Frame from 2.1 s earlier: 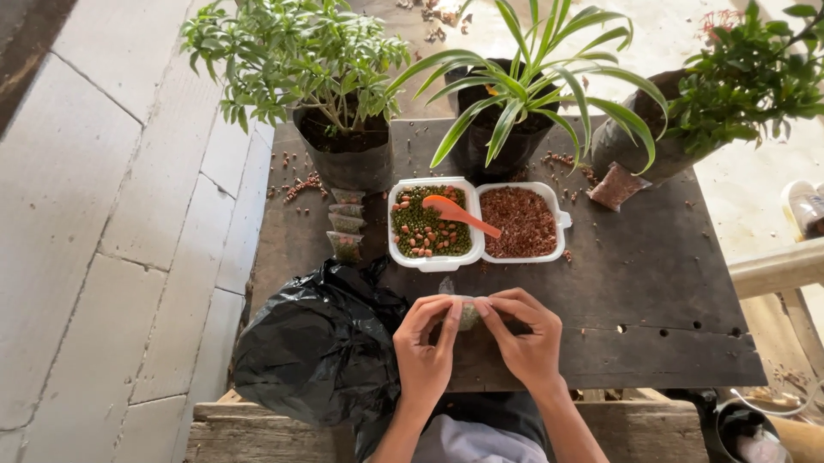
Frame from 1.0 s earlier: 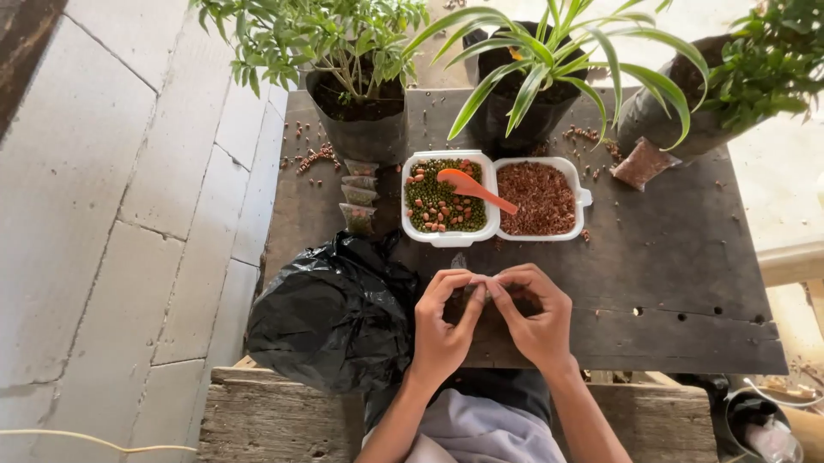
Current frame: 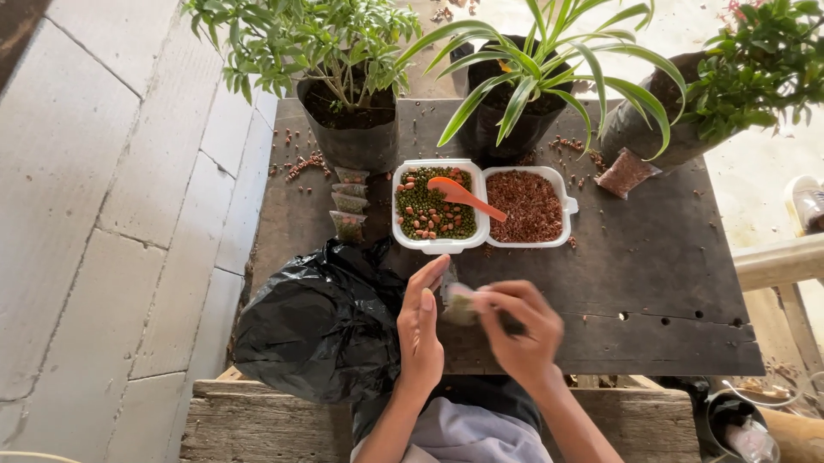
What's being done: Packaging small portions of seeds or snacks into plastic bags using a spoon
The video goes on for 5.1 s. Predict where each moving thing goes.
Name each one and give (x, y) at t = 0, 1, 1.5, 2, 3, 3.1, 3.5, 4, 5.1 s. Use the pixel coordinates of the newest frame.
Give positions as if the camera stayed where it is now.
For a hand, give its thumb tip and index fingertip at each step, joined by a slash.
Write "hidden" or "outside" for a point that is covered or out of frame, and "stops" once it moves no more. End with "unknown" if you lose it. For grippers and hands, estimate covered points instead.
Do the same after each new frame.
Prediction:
small zip bag filled with green beans: (460, 305) (481, 301) (483, 302) (486, 307) (479, 307) (479, 305) (491, 288) (488, 309) (494, 291)
left hand: (428, 295)/(447, 262) (487, 318)/(479, 288) (488, 315)/(470, 278) (492, 323)/(472, 271) (471, 304)/(476, 300) (469, 302)/(472, 300) (494, 313)/(490, 290) (482, 306)/(490, 300) (492, 316)/(491, 290)
right hand: (479, 301)/(480, 299) (493, 277)/(491, 287) (492, 293)/(490, 296) (500, 298)/(502, 295) (491, 303)/(490, 306) (494, 301)/(495, 303) (494, 300)/(496, 305) (495, 300)/(496, 297) (497, 302)/(491, 303)

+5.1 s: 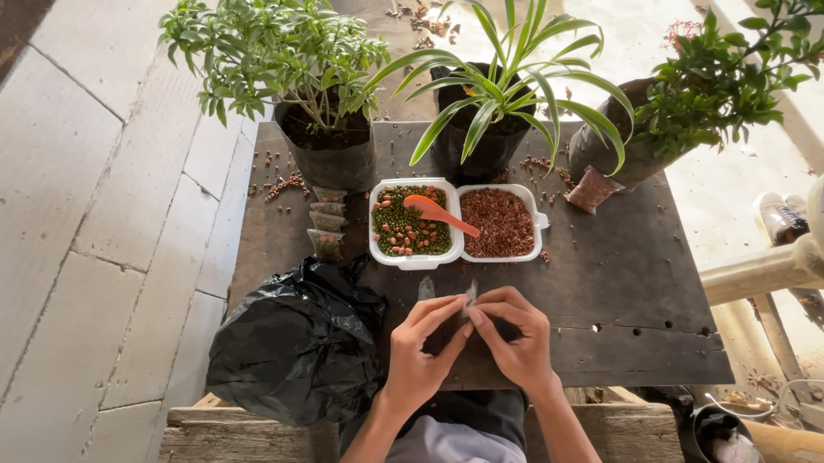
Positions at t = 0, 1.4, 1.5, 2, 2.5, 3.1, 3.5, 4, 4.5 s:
small zip bag filled with green beans: (470, 301) (453, 316) (457, 310) (452, 320) (465, 332) (475, 335) (477, 344) (463, 335) (468, 349)
left hand: (468, 326)/(467, 300) (420, 313)/(426, 283) (423, 313)/(429, 283) (468, 333)/(449, 294) (475, 346)/(470, 322) (473, 349)/(463, 314) (476, 355)/(479, 331) (464, 343)/(461, 321) (461, 352)/(459, 343)
right hand: (472, 312)/(467, 314) (470, 312)/(468, 309) (476, 312)/(472, 310) (470, 320)/(467, 316) (477, 321)/(476, 320) (483, 317)/(487, 332) (473, 323)/(478, 336) (466, 343)/(466, 323) (472, 364)/(466, 342)

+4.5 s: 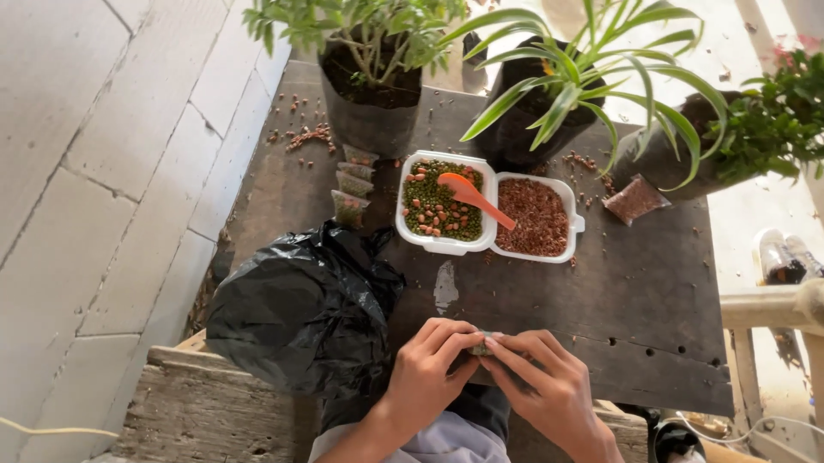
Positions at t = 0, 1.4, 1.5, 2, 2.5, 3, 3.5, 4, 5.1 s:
small zip bag filled with green beans: (482, 345) (336, 226) (335, 226) (339, 219) stops
black plastic bag: (305, 311) (305, 311) (305, 311) (305, 311) (327, 322) (353, 337) (351, 340) (349, 333) (353, 346)
clear zip bag with red seal: hidden hidden hidden hidden hidden hidden hidden (426, 288) (490, 235)
left hand: (479, 349)/(480, 340) (317, 229)/(317, 211) (321, 231)/(318, 208) (299, 226)/(289, 179) (378, 332)/(373, 325) (279, 340)/(307, 341) (291, 334)/(316, 337) (315, 348)/(363, 325) (484, 231)/(487, 211)
right hand: (488, 363)/(487, 339) (321, 227)/(324, 211) (321, 226)/(325, 210) (327, 230)/(336, 199) (451, 277)/(444, 267) (395, 324)/(388, 319) (384, 320)/(367, 301) (458, 285)/(454, 281) (504, 211)/(514, 208)

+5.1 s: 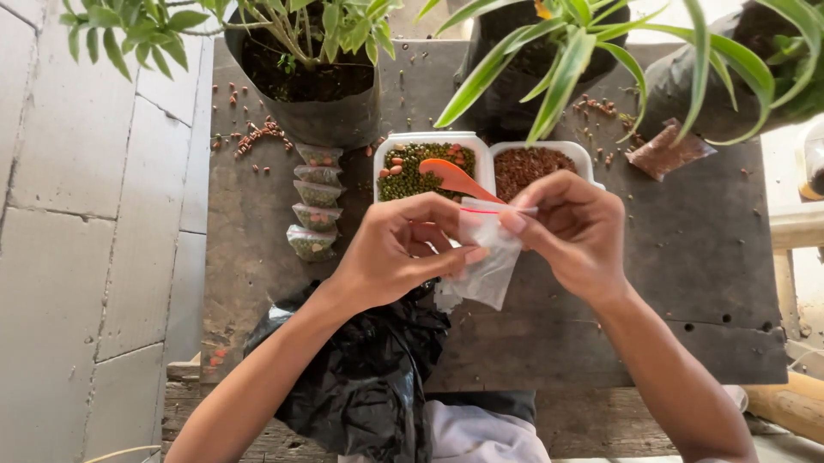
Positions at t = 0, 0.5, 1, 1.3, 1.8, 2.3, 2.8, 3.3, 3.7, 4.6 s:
clear zip bag with red seal: (487, 253) (467, 253) (450, 268) (456, 268) (456, 257) (464, 267) (465, 263) (466, 262) (467, 267) (466, 256)
orange plastic spoon: (457, 180) (457, 180) (457, 180) (457, 180) (457, 180) (457, 180) (457, 180) (457, 180) (457, 180) (569, 176)
left hand: (476, 257)/(478, 230) (461, 250)/(467, 227) (454, 269)/(459, 231) (477, 280)/(488, 241) (458, 255)/(474, 232) (466, 274)/(491, 242) (492, 295)/(484, 226) (493, 289)/(495, 236) (497, 288)/(499, 251) (492, 274)/(490, 225)
right hand: (502, 216)/(514, 208) (488, 229)/(485, 238) (481, 270)/(483, 278) (477, 280)/(474, 286) (502, 239)/(506, 289) (488, 265)/(476, 261) (497, 256)/(485, 250) (487, 258)/(485, 263) (540, 235)/(529, 207) (617, 199)/(621, 190)

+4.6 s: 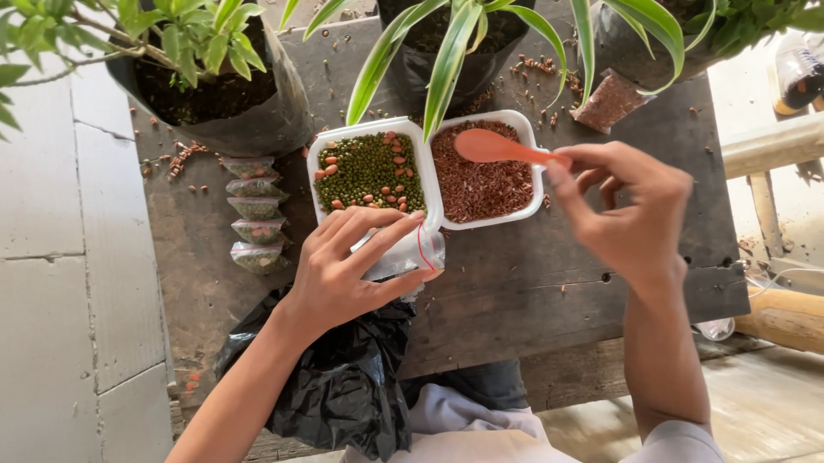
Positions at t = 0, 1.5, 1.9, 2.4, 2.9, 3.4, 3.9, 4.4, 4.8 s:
clear zip bag with red seal: (403, 253) (391, 236) (381, 239) (398, 257) (402, 243) (407, 241) (391, 233) (387, 229) (363, 237)
orange plastic spoon: (505, 149) (516, 175) (460, 194) (423, 251) (463, 211) (556, 148) (557, 132) (533, 139) (516, 137)
left hand: (434, 265)/(420, 219) (424, 251)/(402, 203) (418, 256)/(391, 204) (432, 258)/(427, 219) (425, 258)/(408, 215) (432, 261)/(411, 210) (423, 251)/(393, 203) (418, 245)/(388, 197) (399, 250)/(371, 202)
right hand: (551, 169)/(554, 159) (577, 121)/(565, 136) (494, 157)/(491, 163) (435, 254)/(426, 259) (529, 195)/(502, 196) (593, 88)/(584, 86) (599, 86)/(594, 84) (563, 94)/(559, 95) (556, 83)/(546, 90)

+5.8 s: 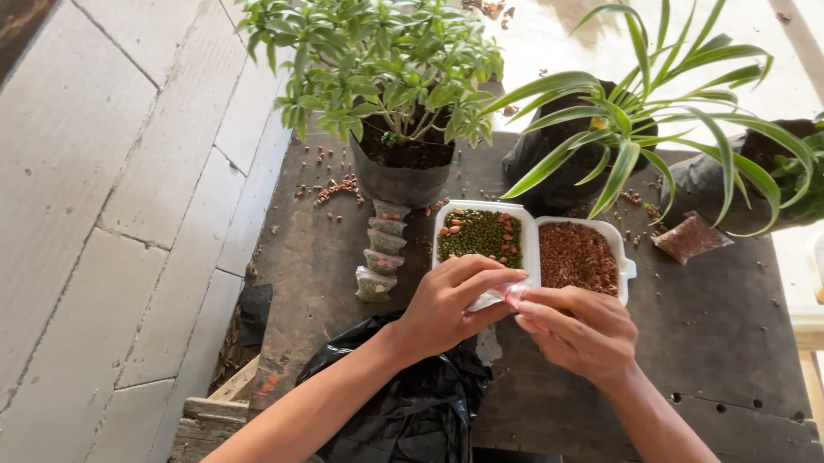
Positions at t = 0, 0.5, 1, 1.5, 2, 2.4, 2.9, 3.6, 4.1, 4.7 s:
clear zip bag with red seal: (500, 295) (509, 293) (506, 283) (504, 281) (504, 285) (511, 287) (505, 280) (483, 270) (495, 281) (505, 277)
orange plastic spoon: (518, 300) (542, 291) (603, 251) (642, 250) (628, 248) (610, 250) (592, 249) (503, 277) (520, 288) (656, 265)
left hand: (515, 304)/(522, 276) (529, 310)/(530, 267) (521, 301)/(522, 256) (519, 298)/(517, 256) (521, 300)/(514, 264) (532, 298)/(525, 265) (525, 291)/(518, 253) (505, 281)/(503, 244) (516, 297)/(516, 252) (517, 294)/(518, 253)
right hand: (524, 317)/(521, 306) (559, 301)/(549, 291) (688, 261)/(660, 252) (698, 218)/(684, 209) (673, 219)/(665, 209) (646, 221)/(640, 212) (652, 209)/(637, 202) (512, 259)/(516, 250) (534, 295)/(540, 300) (690, 277)/(705, 278)

